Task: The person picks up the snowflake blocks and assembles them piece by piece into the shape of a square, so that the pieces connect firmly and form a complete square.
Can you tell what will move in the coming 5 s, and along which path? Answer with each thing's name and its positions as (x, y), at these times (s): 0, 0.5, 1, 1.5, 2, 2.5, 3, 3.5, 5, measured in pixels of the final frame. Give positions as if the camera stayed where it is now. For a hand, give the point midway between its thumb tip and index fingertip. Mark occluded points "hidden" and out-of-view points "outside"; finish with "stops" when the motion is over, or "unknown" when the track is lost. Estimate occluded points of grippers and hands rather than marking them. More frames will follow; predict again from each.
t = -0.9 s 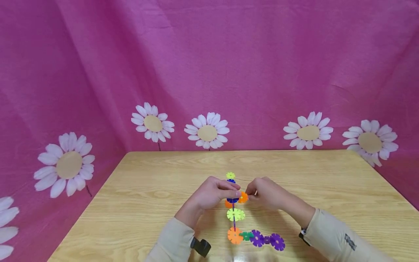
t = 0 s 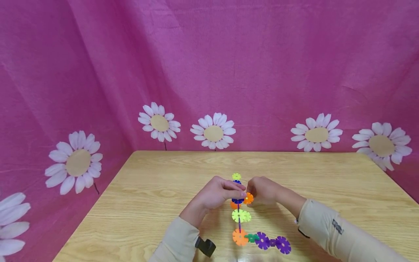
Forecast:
multicolored snowflake block chain: (240, 221) (239, 220) (239, 219) (240, 219) (240, 220) (238, 219) (236, 216) (236, 218) (235, 212)
orange snowflake block: (249, 199) (248, 198) (248, 197) (248, 197) (248, 197) (248, 197) (247, 194) (248, 195) (245, 188)
yellow-green snowflake block: hidden (250, 192) (255, 198) (261, 198) (259, 199) (258, 198) (256, 195) (257, 197) (254, 190)
left hand: (247, 191) (247, 190) (247, 190) (248, 190) (248, 191) (248, 189) (248, 187) (249, 188) (247, 182)
right hand: (249, 198) (251, 190) (255, 192) (262, 192) (262, 192) (261, 191) (259, 190) (259, 190) (257, 183)

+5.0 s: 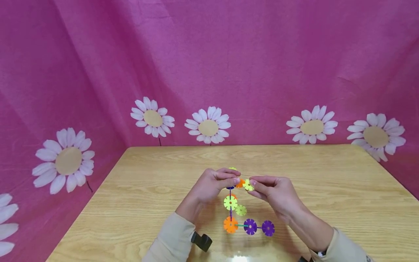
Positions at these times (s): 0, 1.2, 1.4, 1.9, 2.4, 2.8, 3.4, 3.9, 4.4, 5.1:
multicolored snowflake block chain: (230, 207) (215, 215) (215, 215) (215, 215) (215, 215) (214, 214) (225, 204) (235, 198) stops
orange snowflake block: (240, 183) (240, 183) (243, 181) (243, 180) (247, 175) (251, 174) (248, 175) (247, 173) (247, 178) (247, 178)
yellow-green snowflake block: (249, 185) (247, 184) (248, 182) (250, 180) (255, 177) (258, 177) (258, 179) (259, 175) (257, 179) (258, 180)
left hand: (242, 178) (244, 176) (242, 174) (237, 169) (213, 190) (214, 198) (226, 187) (239, 181) stops
right hand: (252, 178) (251, 177) (252, 176) (254, 174) (257, 171) (258, 170) (252, 173) (248, 173) (242, 175) (242, 177)

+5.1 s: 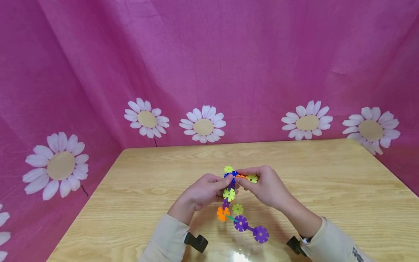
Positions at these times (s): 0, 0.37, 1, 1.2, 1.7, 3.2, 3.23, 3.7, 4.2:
multicolored snowflake block chain: (228, 199) (231, 202) (229, 212) (230, 212) (224, 208) (219, 205) stops
orange snowflake block: (242, 176) (243, 177) (240, 185) (240, 185) (232, 183) (228, 182) stops
yellow-green snowflake block: (253, 178) (254, 178) (247, 184) (247, 183) (240, 180) (236, 179) stops
yellow-green snowflake block: (238, 209) (238, 209) (238, 209) (238, 209) (238, 209) (236, 203) (236, 202) (248, 180) (247, 177)
right hand: (237, 175) (237, 177) (233, 180) (232, 180) (245, 179) (238, 202) (238, 201) (249, 177) (249, 174)

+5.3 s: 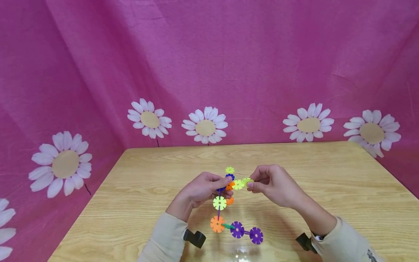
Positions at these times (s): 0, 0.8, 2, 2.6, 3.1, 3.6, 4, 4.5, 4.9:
multicolored snowflake block chain: (219, 207) (224, 207) (217, 222) (213, 217) stops
orange snowflake block: (230, 186) (232, 185) (222, 196) (215, 192) stops
yellow-green snowflake block: (238, 185) (240, 183) (231, 193) (224, 189) stops
yellow-green snowflake block: (247, 183) (248, 180) (239, 189) (232, 184) (231, 184) (231, 185) stops
orange snowflake block: (230, 201) (230, 201) (230, 201) (230, 201) (226, 199) (227, 200) (230, 195) (239, 192) (245, 189)
right hand: (251, 182) (250, 179) (241, 188) (241, 189) (229, 197) (228, 198) (232, 193) (240, 189) (246, 185)

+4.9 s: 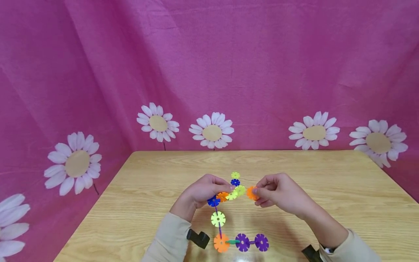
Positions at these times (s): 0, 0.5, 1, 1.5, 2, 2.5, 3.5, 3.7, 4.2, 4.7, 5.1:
multicolored snowflake block chain: (219, 222) (218, 223) (217, 223) (216, 223) (216, 222) (227, 228) (225, 245) (222, 243) (220, 239) (218, 238) (215, 235)
orange snowflake block: (223, 196) (224, 197) (224, 198) (224, 198) (223, 198) (229, 200) (223, 216) (220, 214) (218, 212) (216, 211) (215, 209)
yellow-green snowflake block: (232, 195) (233, 197) (233, 198) (233, 199) (232, 199) (239, 199) (232, 211) (229, 210) (227, 207) (225, 206) (223, 204)
yellow-green snowflake block: (240, 191) (241, 192) (242, 194) (241, 195) (240, 194) (246, 193) (240, 205) (237, 203) (235, 200) (232, 198) (230, 197)
orange snowflake block: (253, 193) (253, 192) (253, 194) (252, 194) (249, 194) (254, 192) (249, 204) (246, 202) (242, 198) (240, 196) (238, 195)
left hand: (236, 187) (237, 188) (239, 189) (239, 189) (239, 189) (243, 189) (244, 197) (242, 197) (240, 193) (238, 191) (237, 190)
right hand: (253, 189) (255, 186) (253, 188) (251, 189) (249, 189) (252, 184) (246, 196) (247, 194) (249, 185) (237, 181) (236, 182)

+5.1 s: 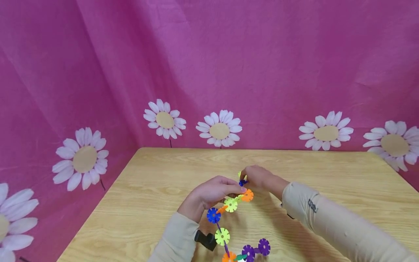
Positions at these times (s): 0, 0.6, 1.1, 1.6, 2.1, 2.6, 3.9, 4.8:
multicolored snowflake block chain: (223, 237) (221, 234) (224, 232) (227, 231) (228, 232) (228, 232) (229, 231) (238, 235)
blue snowflake block: (242, 182) (248, 185) (259, 188) (258, 195) (255, 196) (254, 196) (252, 192) (254, 192)
right hand: (244, 182) (250, 182) (261, 185) (259, 194) (256, 198) (255, 200) (253, 197) (255, 194)

